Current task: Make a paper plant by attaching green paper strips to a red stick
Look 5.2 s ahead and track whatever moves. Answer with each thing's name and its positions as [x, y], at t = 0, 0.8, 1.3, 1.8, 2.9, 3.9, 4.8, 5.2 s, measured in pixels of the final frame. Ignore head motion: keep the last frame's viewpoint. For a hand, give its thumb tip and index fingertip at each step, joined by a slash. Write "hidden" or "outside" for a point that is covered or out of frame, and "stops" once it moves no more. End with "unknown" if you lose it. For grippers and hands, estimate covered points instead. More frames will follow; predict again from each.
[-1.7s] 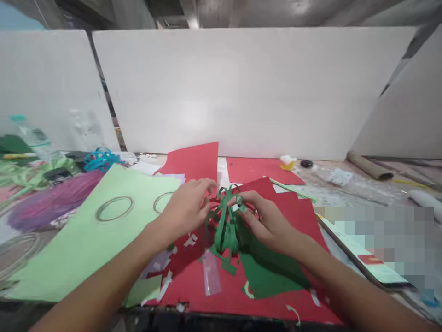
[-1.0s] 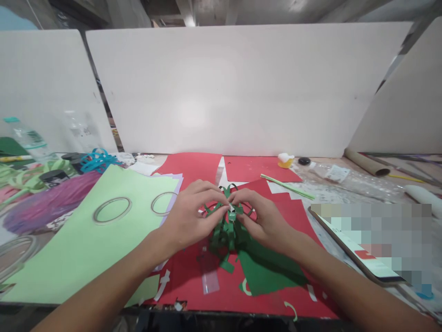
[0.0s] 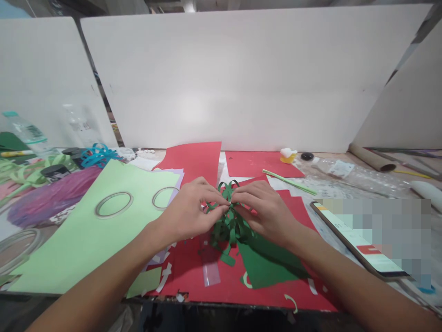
left hand: [225, 207]/[232, 208] [223, 206]/[232, 207] [227, 200]/[231, 196] [226, 201]/[226, 206] [227, 201]/[230, 201] [231, 206]/[236, 204] [226, 201]/[229, 206] [227, 197]/[230, 203]

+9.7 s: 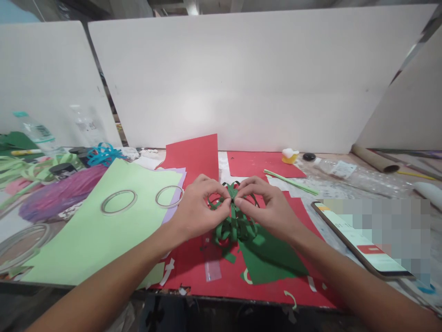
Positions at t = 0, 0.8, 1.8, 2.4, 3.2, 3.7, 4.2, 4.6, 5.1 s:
green paper strip ball: [233, 217] [234, 216] [236, 217] [235, 215] [223, 185] [227, 191] [252, 196] [248, 198] [225, 184]
small green paper stem: [233, 195] [234, 195] hidden [257, 171] [263, 166] [262, 171] [284, 156] [256, 159] [260, 161]
left hand: [226, 200]/[229, 203] [227, 203]/[231, 205] [224, 189]/[222, 193] [225, 196]/[227, 186] [227, 165]/[229, 170] [232, 180]/[233, 185] [211, 181]/[217, 177] [251, 194]/[237, 199] [225, 177]/[225, 185]
right hand: [237, 200]/[237, 203] [239, 203]/[239, 207] [256, 174]/[253, 179] [253, 177]/[248, 177] [263, 166]/[259, 170] [264, 170]/[259, 173] [285, 156]/[279, 159] [257, 165]/[248, 167] [259, 168]/[255, 167]

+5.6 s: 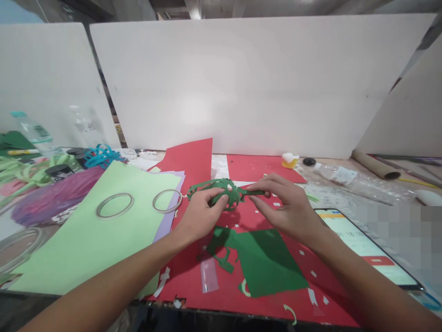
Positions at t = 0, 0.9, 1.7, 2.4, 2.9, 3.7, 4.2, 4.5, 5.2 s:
green paper strip ball: [217, 196] [217, 202] [218, 200] [219, 206] stops
small green paper stem: [253, 193] [251, 192] [248, 195] [245, 199] [243, 201] [239, 204] [239, 206] [238, 207] [236, 212]
left hand: [228, 195]/[235, 200] [237, 201]/[235, 201] [232, 194]/[232, 195] [226, 195]/[230, 201] [229, 196]/[231, 202] [231, 195]/[231, 203] [234, 198]/[235, 202] stops
right hand: [255, 196]/[247, 191] [254, 197]/[245, 193] [253, 200]/[243, 194] [249, 203]/[239, 198] [245, 206]/[238, 201] [244, 208]/[235, 205] [241, 211]/[232, 204] [243, 212]/[236, 199] [244, 208]/[242, 210]

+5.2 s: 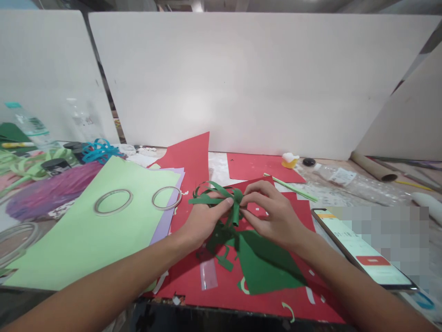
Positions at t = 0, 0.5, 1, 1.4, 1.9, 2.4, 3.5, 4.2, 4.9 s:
green paper strip ball: [220, 207] [219, 206] [219, 207] [219, 207] [216, 206] [215, 207] [220, 212] [222, 213] [245, 184]
left hand: [235, 198]/[234, 203] [234, 198]/[235, 202] [235, 197]/[234, 198] [233, 197]/[233, 203] [232, 201]/[235, 203] [232, 202]/[233, 201] [233, 193]/[231, 199] [234, 194]/[237, 192] [237, 214]/[246, 215]
right hand: [245, 206]/[243, 209] [246, 205]/[248, 208] [245, 206]/[243, 203] [245, 206]/[244, 208] [246, 208]/[246, 209] [247, 208]/[246, 210] [241, 206]/[235, 201] [243, 211]/[235, 211] [265, 181]/[262, 176]

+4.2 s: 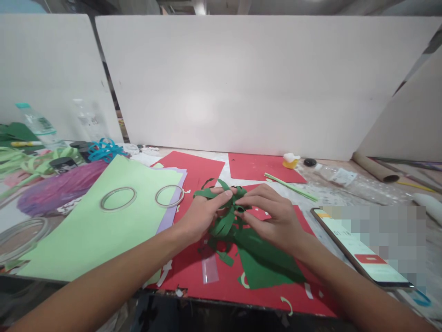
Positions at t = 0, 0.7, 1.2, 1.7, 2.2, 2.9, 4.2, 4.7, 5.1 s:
green paper strip ball: [223, 210] [246, 182] [273, 231] [273, 241] [240, 225] [250, 223] [237, 221] [236, 225] [233, 230]
left hand: [235, 192]/[237, 190] [238, 209]/[246, 211] [251, 183]/[252, 164] [242, 208]/[264, 184] [246, 219]/[256, 169] [246, 206]/[255, 191] [241, 205]/[243, 196] [236, 208]/[240, 206] [235, 210]/[238, 211]
right hand: [244, 208]/[236, 208] [265, 179]/[262, 175] [277, 170]/[264, 183] unknown

